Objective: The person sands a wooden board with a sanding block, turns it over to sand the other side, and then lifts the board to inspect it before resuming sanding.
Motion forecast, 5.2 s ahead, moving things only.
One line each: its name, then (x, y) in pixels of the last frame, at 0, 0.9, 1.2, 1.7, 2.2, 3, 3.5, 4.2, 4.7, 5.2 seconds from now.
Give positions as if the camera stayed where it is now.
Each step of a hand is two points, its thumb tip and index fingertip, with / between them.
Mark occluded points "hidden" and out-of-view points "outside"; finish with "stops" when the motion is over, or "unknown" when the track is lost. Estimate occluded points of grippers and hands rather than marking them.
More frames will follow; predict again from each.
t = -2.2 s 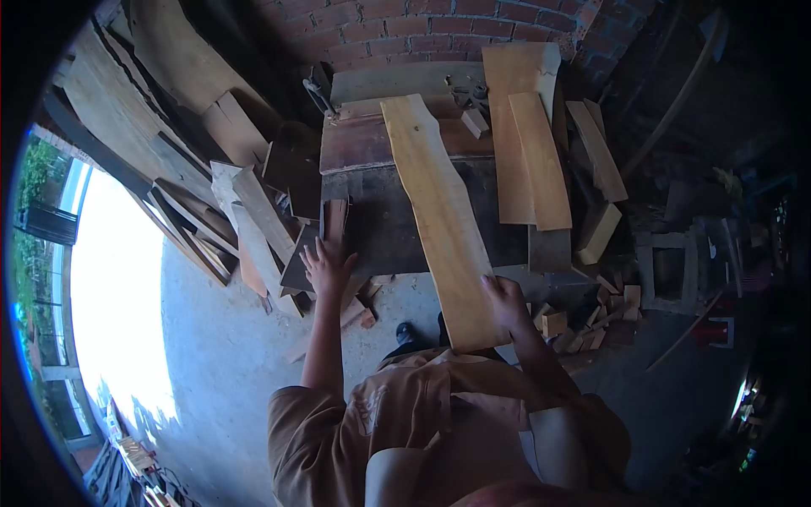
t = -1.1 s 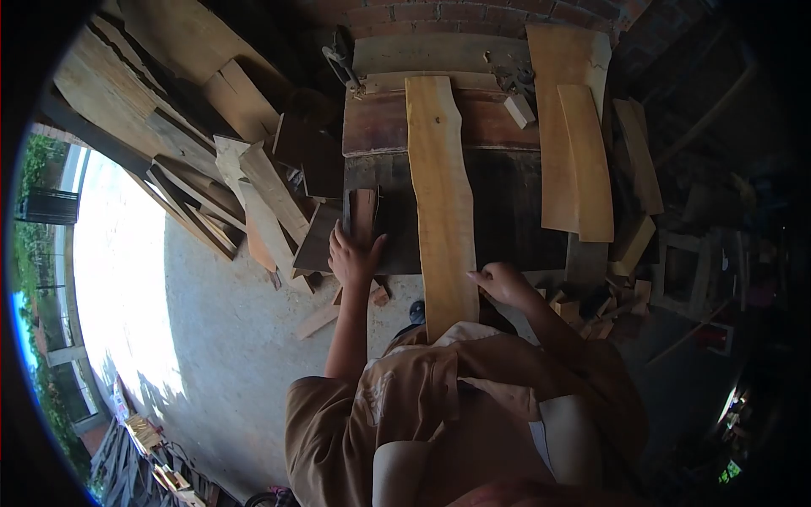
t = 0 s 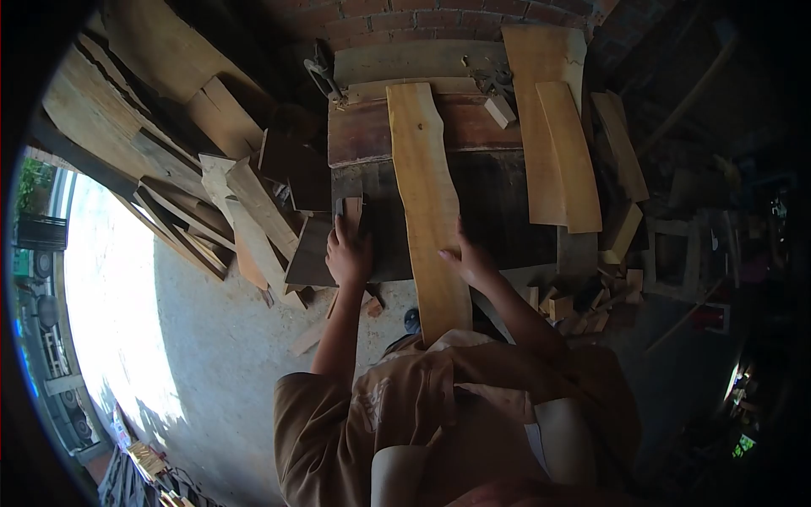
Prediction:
wooden sanding block with gray sandpaper: (351, 227) (419, 265) (414, 272) (412, 273) (407, 263) (403, 124) (411, 161) (410, 165) (410, 153) (412, 156)
left hand: (368, 236)/(336, 217) (430, 285)/(403, 251) (436, 316)/(392, 262) (441, 316)/(395, 270) (448, 303)/(393, 265) (424, 151)/(384, 125) (446, 204)/(387, 165) (390, 160)/(382, 160) (397, 179)/(391, 175) (421, 179)/(404, 171)
right hand: (440, 253)/(463, 215) (413, 270)/(431, 231) (410, 261)/(423, 226) (402, 268)/(419, 231) (399, 254)/(413, 223) (404, 106)/(415, 97) (418, 128)/(431, 114) (413, 167)/(431, 139) (409, 192)/(425, 151) (420, 141)/(445, 120)

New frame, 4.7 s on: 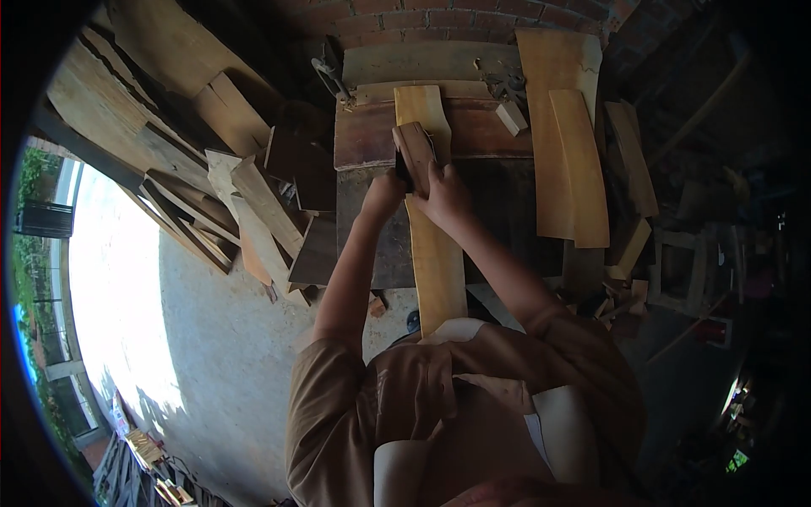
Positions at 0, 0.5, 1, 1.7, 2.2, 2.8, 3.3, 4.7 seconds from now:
wooden sanding block with gray sandpaper: (417, 160) (420, 162) (424, 198) (403, 103) (438, 249) (428, 109) (459, 237) (411, 101)
left hand: (403, 186)/(397, 181) (427, 187)/(410, 177) (453, 245)/(405, 213) (423, 135)/(385, 120) (464, 308)/(419, 272) (456, 149)/(409, 121) (470, 290)/(437, 255) (442, 136)/(394, 109)
right hand: (415, 200)/(433, 158) (428, 148)/(455, 126) (410, 205)/(423, 166) (387, 110)/(399, 83) (423, 260)/(435, 224) (416, 112)/(429, 87) (445, 248)/(458, 213) (397, 102)/(406, 76)

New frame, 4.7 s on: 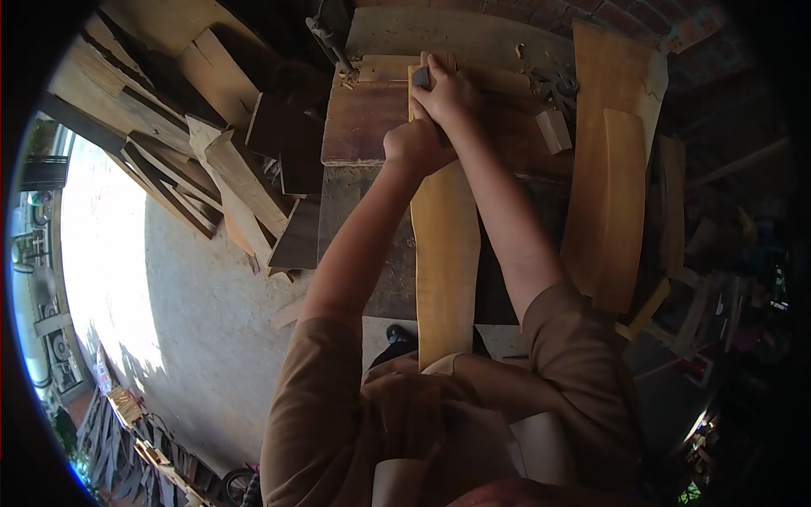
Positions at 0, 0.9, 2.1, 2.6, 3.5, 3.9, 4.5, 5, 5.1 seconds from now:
wooden sanding block with gray sandpaper: (431, 89) (407, 85) (449, 243) (457, 92) (438, 174) (429, 149) (407, 106) (430, 239) (436, 278)
left hand: (465, 146)/(406, 96) (433, 138)/(377, 91) (469, 318)/(421, 264) (494, 150)/(434, 99) (468, 244)/(409, 191) (455, 212)/(401, 166) (437, 167)/(380, 121) (458, 306)/(403, 254) (457, 337)/(408, 288)
right hand: (412, 87)/(430, 54) (383, 87)/(402, 55) (431, 254)/(453, 213) (439, 91)/(456, 60) (419, 182)/(438, 141) (409, 156)/(430, 116) (385, 113)/(404, 78) (415, 248)/(431, 210) (418, 284)/(437, 247)

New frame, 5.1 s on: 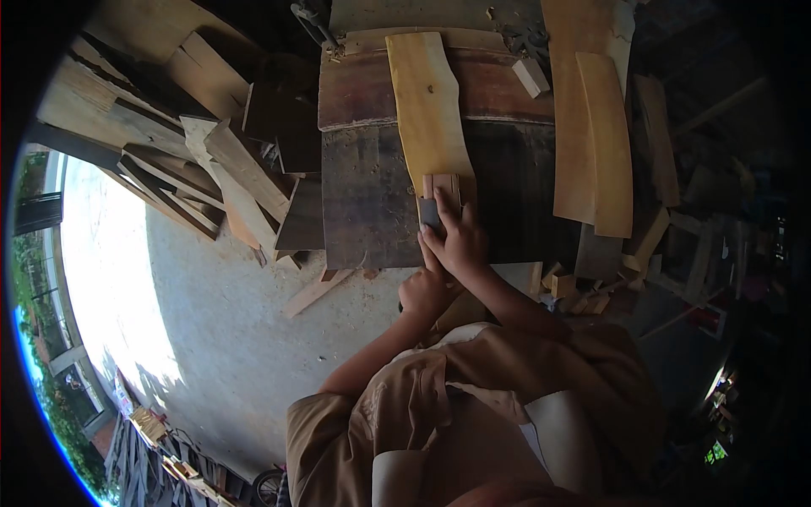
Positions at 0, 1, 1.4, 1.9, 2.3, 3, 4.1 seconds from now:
wooden sanding block with gray sandpaper: (440, 217) (442, 208) (436, 144) (439, 122) (460, 214) (459, 195) (451, 229)
left hand: (468, 276)/(414, 231) (469, 275)/(415, 226) (469, 211)/(410, 163) (472, 185)/(414, 142) (482, 278)/(435, 229) (481, 265)/(431, 215) (474, 291)/(427, 245)
right hand: (423, 224)/(436, 183) (426, 220)/(441, 179) (421, 154)/(432, 114) (422, 132)/(436, 93) (445, 223)/(461, 183) (442, 210)/(460, 168) (438, 238)/(455, 200)

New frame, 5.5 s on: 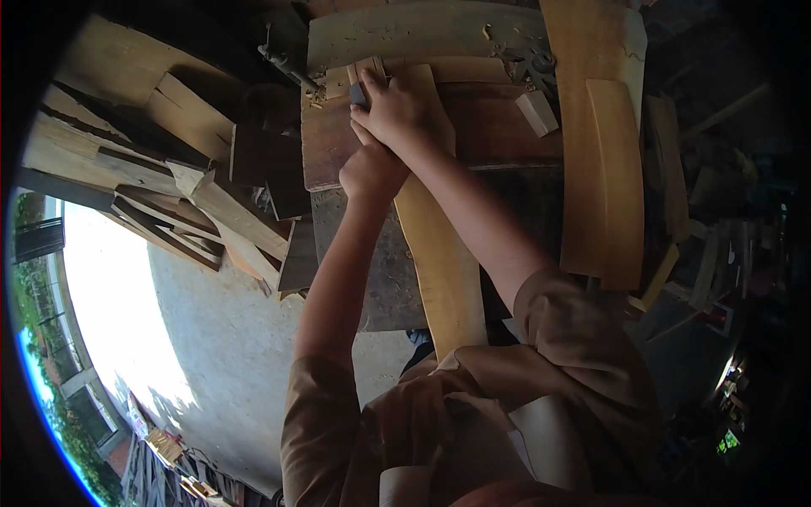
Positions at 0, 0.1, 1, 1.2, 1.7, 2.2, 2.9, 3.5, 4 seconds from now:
wooden sanding block with gray sandpaper: (373, 101) (368, 91) (383, 102) (379, 85) (446, 265) (414, 128) (446, 142) (458, 304) (398, 156)
left hand: (408, 150)/(347, 124) (398, 132)/(346, 107) (429, 146)/(363, 121) (416, 128)/(355, 104) (476, 323)/(421, 285) (451, 188)/(391, 149) (481, 211)/(419, 159) (483, 356)/(434, 321) (441, 212)/(372, 178)
right hand: (354, 109)/(366, 68) (348, 96)/(362, 56) (369, 111)/(374, 75) (361, 93)/(369, 57) (432, 281)/(443, 243) (397, 137)/(412, 96) (427, 152)/(446, 114) (444, 321)/(460, 286) (381, 168)/(393, 125)

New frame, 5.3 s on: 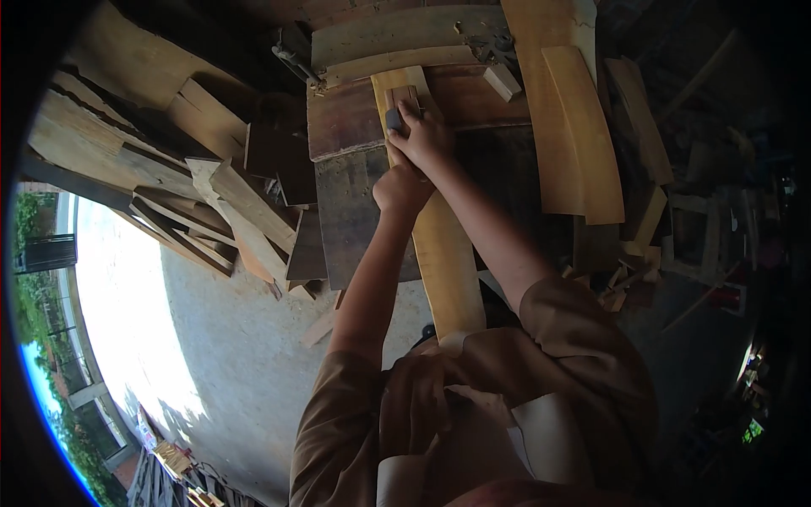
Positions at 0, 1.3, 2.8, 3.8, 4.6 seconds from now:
wooden sanding block with gray sandpaper: (404, 125) (455, 253) (415, 63) (379, 80) (400, 191)
left hand: (437, 173)/(383, 142) (481, 314)/(432, 275) (442, 92)/(397, 75) (414, 113)/(361, 96) (448, 241)/(384, 213)
right hand: (390, 133)/(402, 102) (444, 274)/(456, 236) (400, 68)/(412, 44) (369, 91)/(376, 61) (393, 209)/(397, 169)

